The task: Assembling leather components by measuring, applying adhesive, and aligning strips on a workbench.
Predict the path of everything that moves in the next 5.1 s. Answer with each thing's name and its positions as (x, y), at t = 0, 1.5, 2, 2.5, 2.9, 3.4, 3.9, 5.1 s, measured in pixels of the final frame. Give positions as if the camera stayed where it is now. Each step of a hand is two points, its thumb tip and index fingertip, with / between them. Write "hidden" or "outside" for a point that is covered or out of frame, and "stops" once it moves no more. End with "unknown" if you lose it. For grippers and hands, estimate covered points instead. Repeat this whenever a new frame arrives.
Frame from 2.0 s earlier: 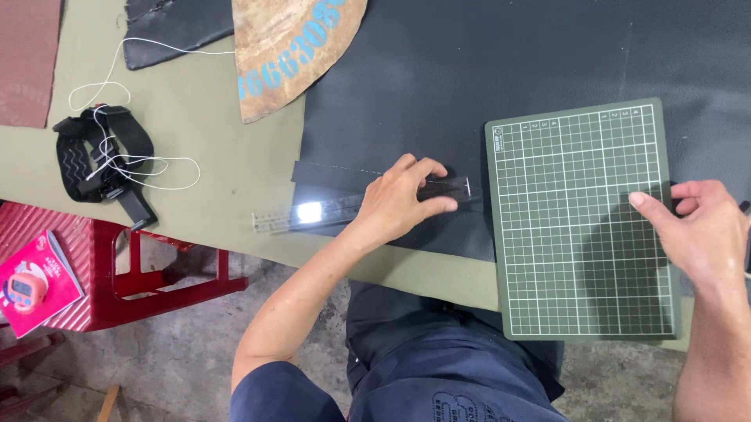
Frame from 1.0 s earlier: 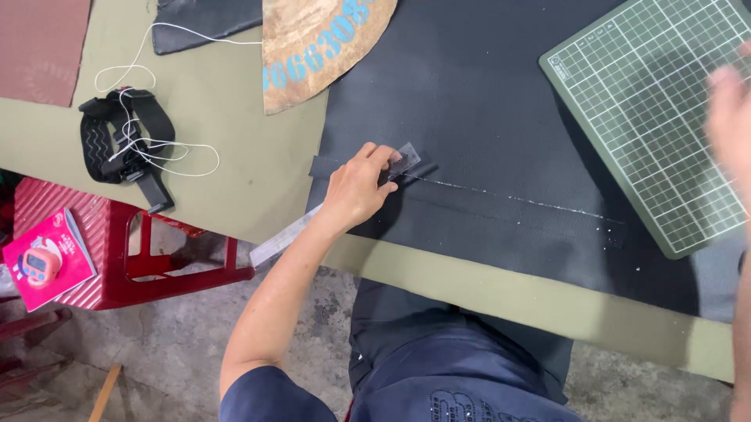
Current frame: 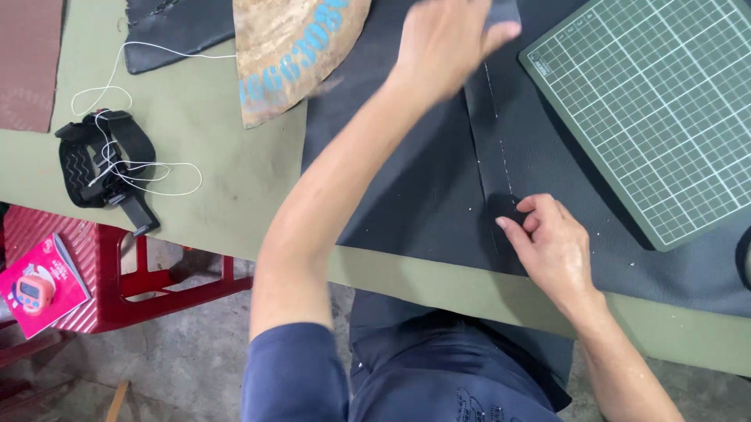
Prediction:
black leather strip with white backing: (487, 123) (483, 111) (485, 112) (483, 110) (482, 107) (481, 108) (482, 108) (483, 99)
right hand: (505, 221)/(521, 211) (505, 224)/(515, 216) (504, 223)/(516, 200) (512, 208)/(505, 175) (512, 203)/(505, 175) (506, 185)/(509, 175) (503, 181)/(511, 177) (512, 186)/(513, 176)

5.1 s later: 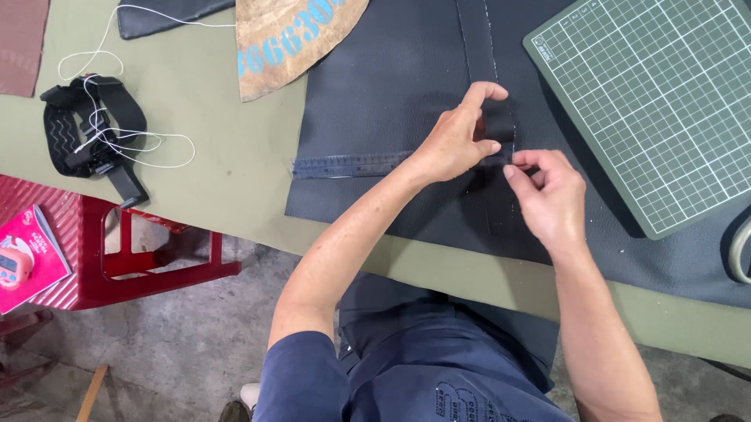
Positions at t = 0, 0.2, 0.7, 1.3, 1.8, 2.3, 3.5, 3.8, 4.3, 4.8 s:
clear plastic ruler: (401, 163) (404, 166) (408, 168) (408, 170) (405, 171) (406, 188) (407, 184) (403, 173) stops
left hand: (494, 148)/(502, 97) (499, 149)/(509, 94) (503, 151)/(518, 100) (501, 148)/(518, 108) (497, 143)/(513, 117) (494, 145)/(507, 124) (484, 180)/(517, 102) (482, 174)/(512, 93) (485, 170)/(505, 103) (486, 169)/(510, 112)
right hand: (511, 171)/(513, 161) (517, 172)/(520, 162) (527, 160)/(526, 163) (523, 160)/(526, 162) (522, 160)/(523, 162) (522, 161)/(523, 158) (531, 165)/(533, 161) (529, 161)/(531, 157) (526, 162)/(530, 157) (540, 173)/(524, 158)

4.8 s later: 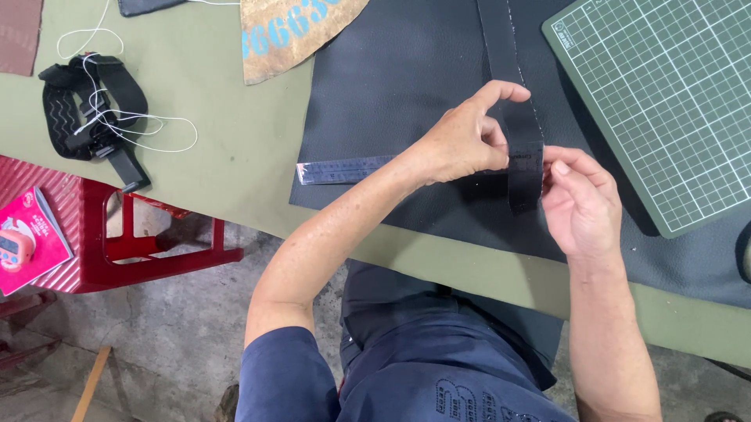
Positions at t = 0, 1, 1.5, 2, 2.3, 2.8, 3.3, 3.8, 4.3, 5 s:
clear plastic ruler: (418, 166) (416, 166) (363, 119) (284, 109) stops
black leather strip with white backing: (505, 70) (503, 72) (508, 92) (508, 104) (506, 101) (514, 125) (463, 173) (462, 173) (453, 168) (457, 179)
left hand: (499, 162)/(527, 102) (496, 162)/(525, 101) (422, 72)/(416, 26) (303, 13)/outside (433, 49)/(426, 22) (502, 27)/outside (361, 108)/(317, 52) (463, 191)/(478, 154) (504, 292)/(516, 285) (480, 204)/(507, 174)
right hand: (555, 167)/(539, 151) (531, 180)/(537, 154) (531, 181)/(543, 149) (525, 184)/(530, 157) (523, 182)/(526, 157) (532, 220)/(545, 182) (584, 231)/(612, 204) (619, 244)/(641, 238) (621, 257)/(628, 258) (624, 241)/(665, 222)

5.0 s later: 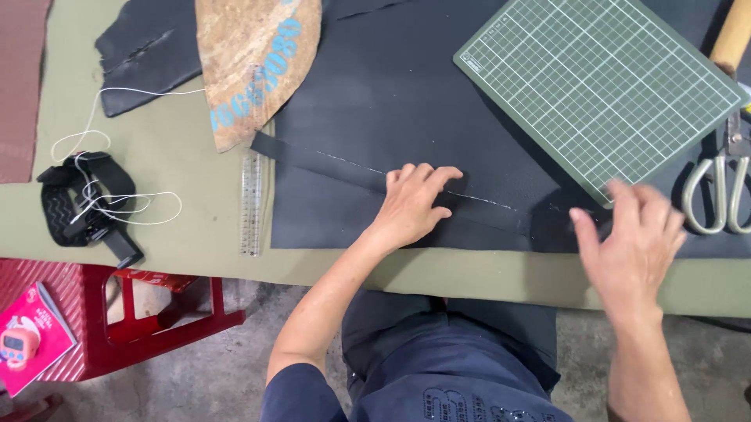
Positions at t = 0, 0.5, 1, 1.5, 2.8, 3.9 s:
green gridded cutting mat: (602, 76) (593, 57) (573, 12) stops
black leather strip with white backing: (417, 193) (463, 199) (460, 195) (487, 188) (496, 164) (494, 174)
left hand: (443, 212)/(457, 180) (524, 219)/(530, 210) (526, 204)/(525, 201) (487, 192)/(483, 184) (324, 188)/(340, 169) (296, 172)/(292, 156)
right hand: (574, 217)/(603, 192) (584, 178)/(594, 150) (629, 118)/(612, 98) (578, 185)/(582, 185) (635, 193)/(635, 158) (631, 166)/(637, 164)

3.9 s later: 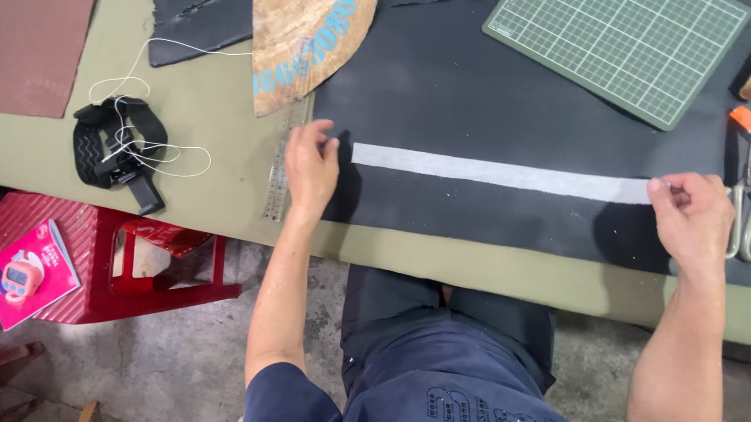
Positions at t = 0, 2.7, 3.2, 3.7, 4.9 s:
black leather strip with white backing: (516, 177) (513, 181) (513, 178) (497, 180) (497, 180)
wooden-handled awl: hidden outside outside (611, 153) (298, 155)
reddish-brown sandpaper piece: hidden hidden hidden outside (509, 179)
left hand: (331, 142)/(330, 125) (413, 160)/(413, 148) (420, 161)/(417, 146) (569, 197)/(570, 152) (448, 173)/(449, 149)

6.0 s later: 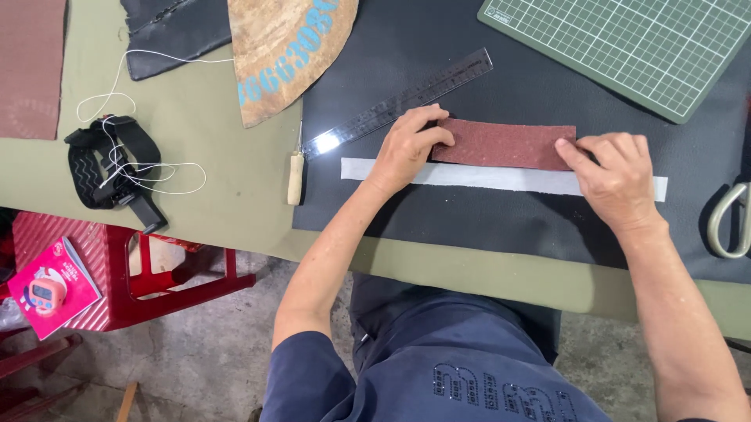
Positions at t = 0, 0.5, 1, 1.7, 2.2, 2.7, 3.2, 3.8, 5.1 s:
black leather strip with white backing: (502, 178) (502, 177) (488, 188) (424, 171) (418, 144) (439, 144) stops
left hand: (432, 131)/(447, 141) (417, 149)/(447, 139) (523, 233)/(537, 180) (376, 118)/(388, 93) (391, 140)/(373, 105) (470, 160)/(485, 133) (470, 159)/(479, 140) (469, 158)/(476, 139) (426, 145)/(432, 131)
right hand: (574, 139)/(561, 145) (564, 193)/(577, 161) (553, 233)/(554, 222) (533, 226)/(534, 228) (548, 146)/(552, 153) (557, 151)/(560, 159) (557, 152)/(569, 159) (564, 155)/(575, 164) (555, 171)/(556, 155)

